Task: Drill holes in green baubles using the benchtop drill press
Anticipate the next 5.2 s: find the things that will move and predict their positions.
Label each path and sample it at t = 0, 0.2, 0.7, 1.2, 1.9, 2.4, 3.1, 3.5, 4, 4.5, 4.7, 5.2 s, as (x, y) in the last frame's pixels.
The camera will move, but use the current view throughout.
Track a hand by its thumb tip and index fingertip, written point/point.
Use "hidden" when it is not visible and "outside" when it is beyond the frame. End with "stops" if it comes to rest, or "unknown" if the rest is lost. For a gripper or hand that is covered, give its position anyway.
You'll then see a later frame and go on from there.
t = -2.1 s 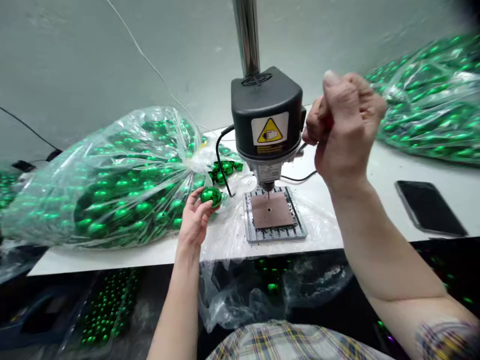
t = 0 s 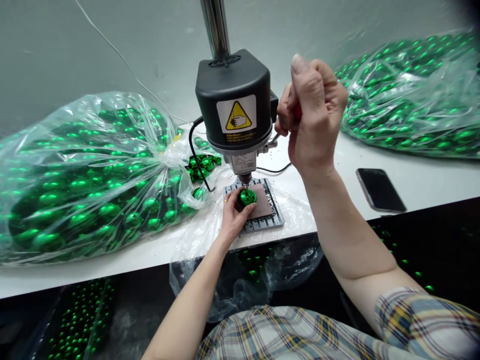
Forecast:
drill press feed lever with red knob: (290, 118) (290, 118) (294, 115) (290, 146) (284, 161) (289, 120) (289, 119) (288, 120) (291, 119) (292, 119) (293, 120) (293, 123)
shiny green bauble: (247, 199) (247, 196) (248, 199) (249, 198) (249, 199) (243, 241) hidden hidden hidden hidden hidden hidden
shiny green bauble: hidden hidden hidden hidden hidden hidden (189, 171) (212, 205) (229, 201) (239, 194) (243, 195) (250, 199)
left hand: (254, 204)/(246, 188) (254, 201)/(244, 187) (255, 204)/(246, 188) (256, 205)/(248, 188) (255, 204)/(248, 188) (251, 247)/(242, 227) (198, 169)/(194, 164) (204, 195)/(213, 197) (223, 196)/(225, 196) (243, 196)/(233, 189) (249, 199)/(238, 189) (256, 203)/(247, 192)
right hand: (301, 47)/(301, 108) (308, 36)/(304, 105) (322, 28)/(305, 104) (301, 107)/(303, 155) (288, 172)/(306, 191) (297, 50)/(301, 116) (293, 60)/(301, 117) (298, 59)/(301, 117) (300, 60)/(301, 114) (318, 47)/(302, 114) (326, 47)/(303, 112) (305, 60)/(300, 114)

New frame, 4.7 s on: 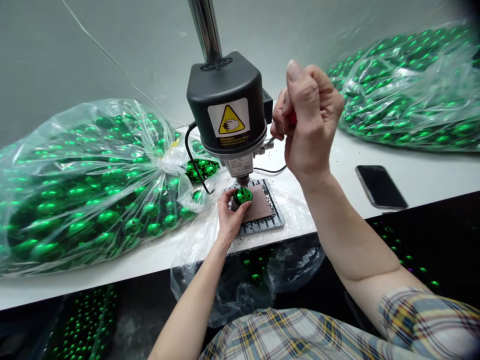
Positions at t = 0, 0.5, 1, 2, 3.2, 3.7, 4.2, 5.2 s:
drill press feed lever with red knob: (287, 122) (287, 125) (286, 149) (288, 138) (277, 110) stops
shiny green bauble: (197, 196) (197, 196) (197, 196) (197, 196) hidden (204, 194) (202, 190) (216, 208)
left hand: (249, 201)/(237, 190) (256, 205)/(247, 193) (257, 204)/(245, 192) (256, 205)/(244, 193) (200, 191)/(193, 182) (213, 205)/(213, 201) (209, 190)/(211, 187) (206, 202)/(215, 202)
right hand: (316, 48)/(298, 113) (295, 61)/(294, 115) (294, 117)/(303, 161) (299, 88)/(297, 144) (273, 23)/(283, 90) (282, 15)/(282, 90) (274, 26)/(282, 91) (279, 16)/(281, 90)

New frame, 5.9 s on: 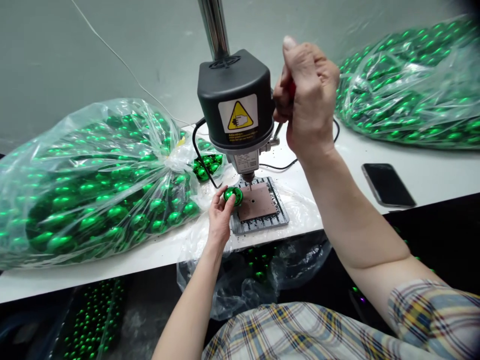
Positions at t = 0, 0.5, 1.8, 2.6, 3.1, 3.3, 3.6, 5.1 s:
drill press feed lever with red knob: (286, 104) (287, 104) (289, 111) (291, 158) (291, 158) (288, 110) (287, 103) (289, 111)
shiny green bauble: (233, 196) (244, 195) (254, 196) (252, 196) (253, 197) (252, 198) hidden (248, 229)
left hand: (234, 196)/(224, 189) (246, 197)/(237, 188) (261, 201)/(250, 187) stops
right hand: (282, 22)/(293, 83) outside/(294, 81) (285, 30)/(301, 96) (293, 163)/(311, 184) (294, 158)/(306, 179) outside/(296, 92) outside/(290, 84) (287, 27)/(296, 100)

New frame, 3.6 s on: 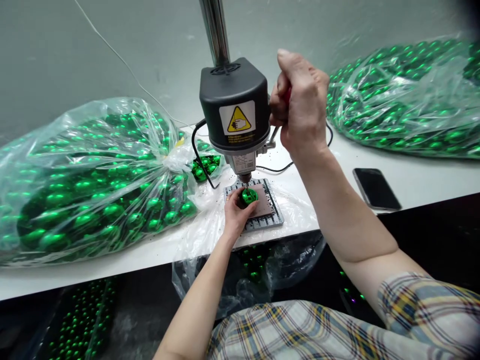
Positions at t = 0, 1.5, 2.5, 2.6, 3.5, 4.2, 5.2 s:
drill press feed lever with red knob: (283, 109) (284, 117) (282, 114) (282, 114) (288, 113) (287, 128) (287, 152)
shiny green bauble: hidden hidden (184, 174) (190, 184) (243, 197) (249, 198) (249, 198)
right hand: outside/(286, 92) (283, 42)/(291, 106) (286, 40)/(292, 108) (284, 45)/(293, 106) (314, 28)/(293, 103) (298, 66)/(298, 124) (296, 143)/(300, 173)

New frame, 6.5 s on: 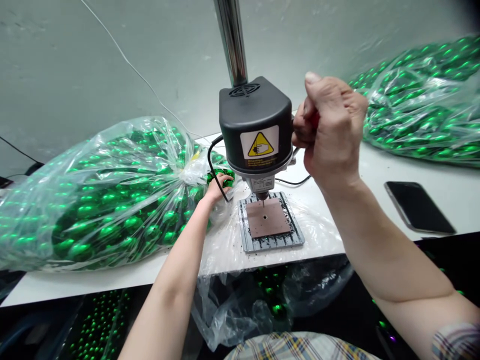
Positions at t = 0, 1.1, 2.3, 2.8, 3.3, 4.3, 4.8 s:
drill press feed lever with red knob: (307, 125) (314, 130) (321, 163) (313, 179) (313, 179) (308, 138) (311, 138)
shiny green bauble: (226, 180) (254, 217) (265, 212) (266, 211) (266, 213) hidden hidden
left hand: (232, 186)/(231, 178) (262, 222)/(249, 206) (274, 219)/(262, 202) stops
right hand: (317, 54)/(315, 117) (348, 42)/(319, 114) (333, 120)/(329, 167) (324, 178)/(334, 201) (325, 174)/(331, 201) (314, 82)/(321, 134) (314, 81)/(324, 132)

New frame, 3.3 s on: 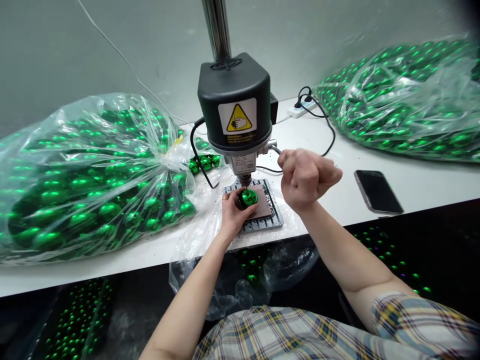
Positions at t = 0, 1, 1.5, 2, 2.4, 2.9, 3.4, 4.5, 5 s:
drill press feed lever with red knob: (287, 159) (282, 116) (285, 116) (287, 118) (289, 117) (289, 141) (286, 158) (284, 107) (282, 104)
shiny green bauble: hidden hidden (189, 187) (237, 202) (247, 199) (248, 199) (248, 200) (251, 239) hidden
right hand: (296, 152)/(302, 181) (287, 57)/(295, 113) (287, 55)/(297, 112) (295, 42)/(300, 110) (321, 28)/(300, 108) (303, 92)/(299, 146) (298, 152)/(304, 182) (294, 9)/(288, 91) (278, 34)/(288, 96)

